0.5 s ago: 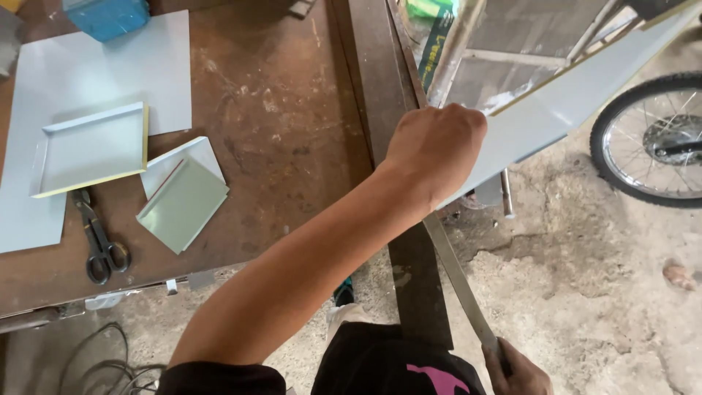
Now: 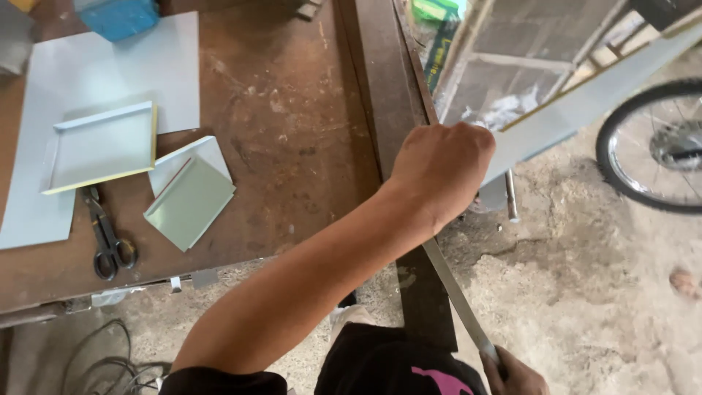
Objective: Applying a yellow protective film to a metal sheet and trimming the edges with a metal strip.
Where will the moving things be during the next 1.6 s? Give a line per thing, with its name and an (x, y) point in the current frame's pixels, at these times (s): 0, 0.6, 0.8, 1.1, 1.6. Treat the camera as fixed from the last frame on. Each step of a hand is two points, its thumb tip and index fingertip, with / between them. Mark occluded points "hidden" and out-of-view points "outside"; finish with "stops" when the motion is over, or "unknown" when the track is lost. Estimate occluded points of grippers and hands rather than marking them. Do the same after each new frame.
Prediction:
gray metal sheet with yellow folded edges: (565, 112) (545, 99) (533, 90) (411, 137) (369, 213)
long flat metal strip: (457, 296) (440, 293) (440, 289) (477, 281) (438, 290)
left hand: (468, 161)/(467, 164) (458, 141)/(453, 152) (448, 141)/(450, 147) (345, 160)/(341, 144) (314, 243)/(314, 241)
right hand: (485, 352)/(493, 343) (484, 357)/(494, 347) (484, 359)/(492, 350) (499, 355)/(509, 346) (474, 360)/(479, 353)

